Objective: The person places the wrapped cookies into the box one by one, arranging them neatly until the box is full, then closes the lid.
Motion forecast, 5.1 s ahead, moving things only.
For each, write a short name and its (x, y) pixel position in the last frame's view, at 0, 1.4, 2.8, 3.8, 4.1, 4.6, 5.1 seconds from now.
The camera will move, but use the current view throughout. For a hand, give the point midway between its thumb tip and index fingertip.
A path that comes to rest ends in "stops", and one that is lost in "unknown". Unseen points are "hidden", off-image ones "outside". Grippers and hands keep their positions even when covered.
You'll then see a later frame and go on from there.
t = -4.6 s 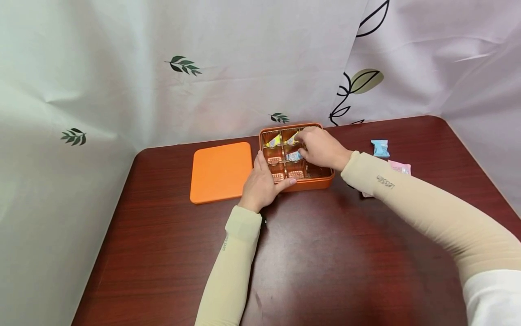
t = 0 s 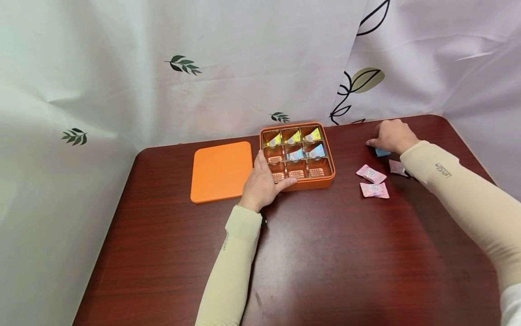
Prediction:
blue wrapped cookie: (382, 150) (358, 132) (347, 135) (336, 135) (327, 140) (311, 144) (296, 147)
right hand: (372, 140) (354, 131) (347, 132) (341, 135) (331, 139) (314, 143) (298, 146)

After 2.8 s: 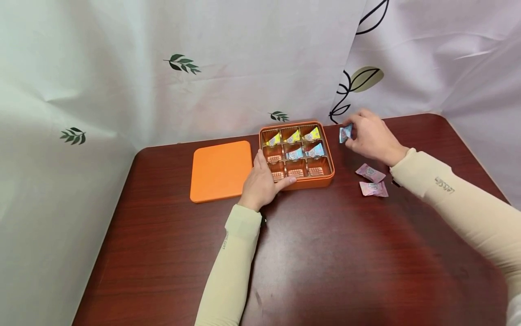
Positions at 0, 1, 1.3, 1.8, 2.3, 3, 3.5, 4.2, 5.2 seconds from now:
blue wrapped cookie: (346, 134) (336, 134) (327, 139) (311, 143) (296, 146) (281, 152) (276, 155) stops
right hand: (347, 131) (340, 134) (331, 138) (313, 142) (297, 145) (280, 150) (274, 152) stops

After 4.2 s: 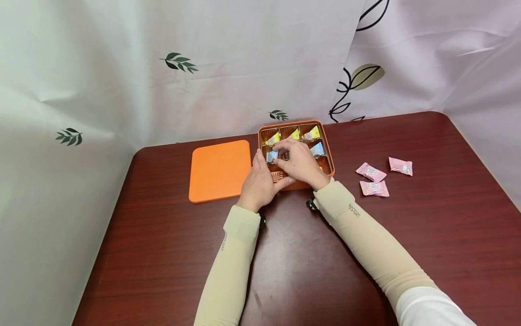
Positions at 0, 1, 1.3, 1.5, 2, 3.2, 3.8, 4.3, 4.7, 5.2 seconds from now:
right hand: (270, 154) (272, 152) (273, 150) (274, 148) (272, 147) (306, 146) (324, 155) (342, 165) (357, 169) (369, 173)

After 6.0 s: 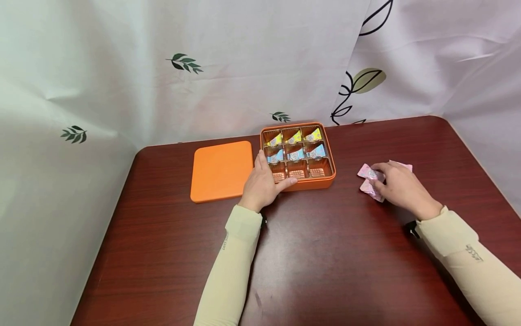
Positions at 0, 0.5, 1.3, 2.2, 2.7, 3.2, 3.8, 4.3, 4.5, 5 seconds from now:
pink wrapped cookie: (370, 173) (369, 172) (368, 172) (368, 166) (366, 164) (362, 163) (351, 161) (342, 161) (338, 161) (329, 163)
right hand: (373, 175) (373, 174) (372, 173) (374, 166) (372, 164) (367, 161) (356, 160) (346, 159) (343, 159) (335, 161)

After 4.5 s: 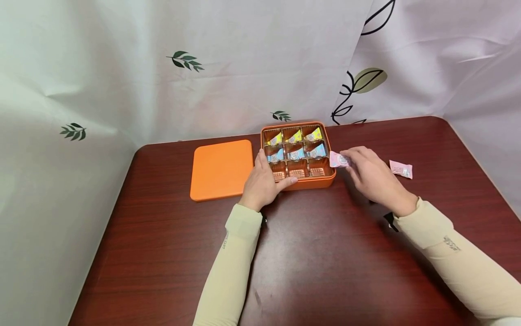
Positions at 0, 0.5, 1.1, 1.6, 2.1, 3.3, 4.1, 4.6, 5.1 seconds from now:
pink wrapped cookie: (339, 160) (331, 162) (326, 164) (323, 166) (320, 168) stops
right hand: (344, 159) (335, 160) (329, 162) (326, 164) (324, 166) (319, 170) (320, 172) (321, 169) (322, 167)

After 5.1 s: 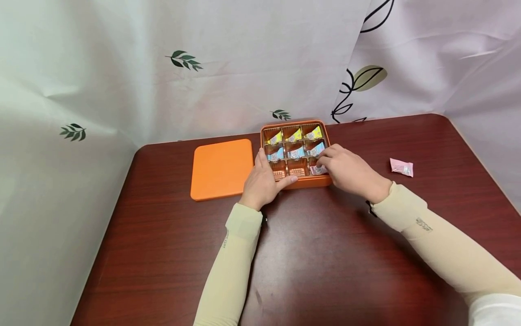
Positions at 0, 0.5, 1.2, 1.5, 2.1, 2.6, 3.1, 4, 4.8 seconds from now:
right hand: (322, 166) (327, 163) (342, 160) (351, 163) (363, 172) (370, 183) (374, 194) (374, 190) (378, 191)

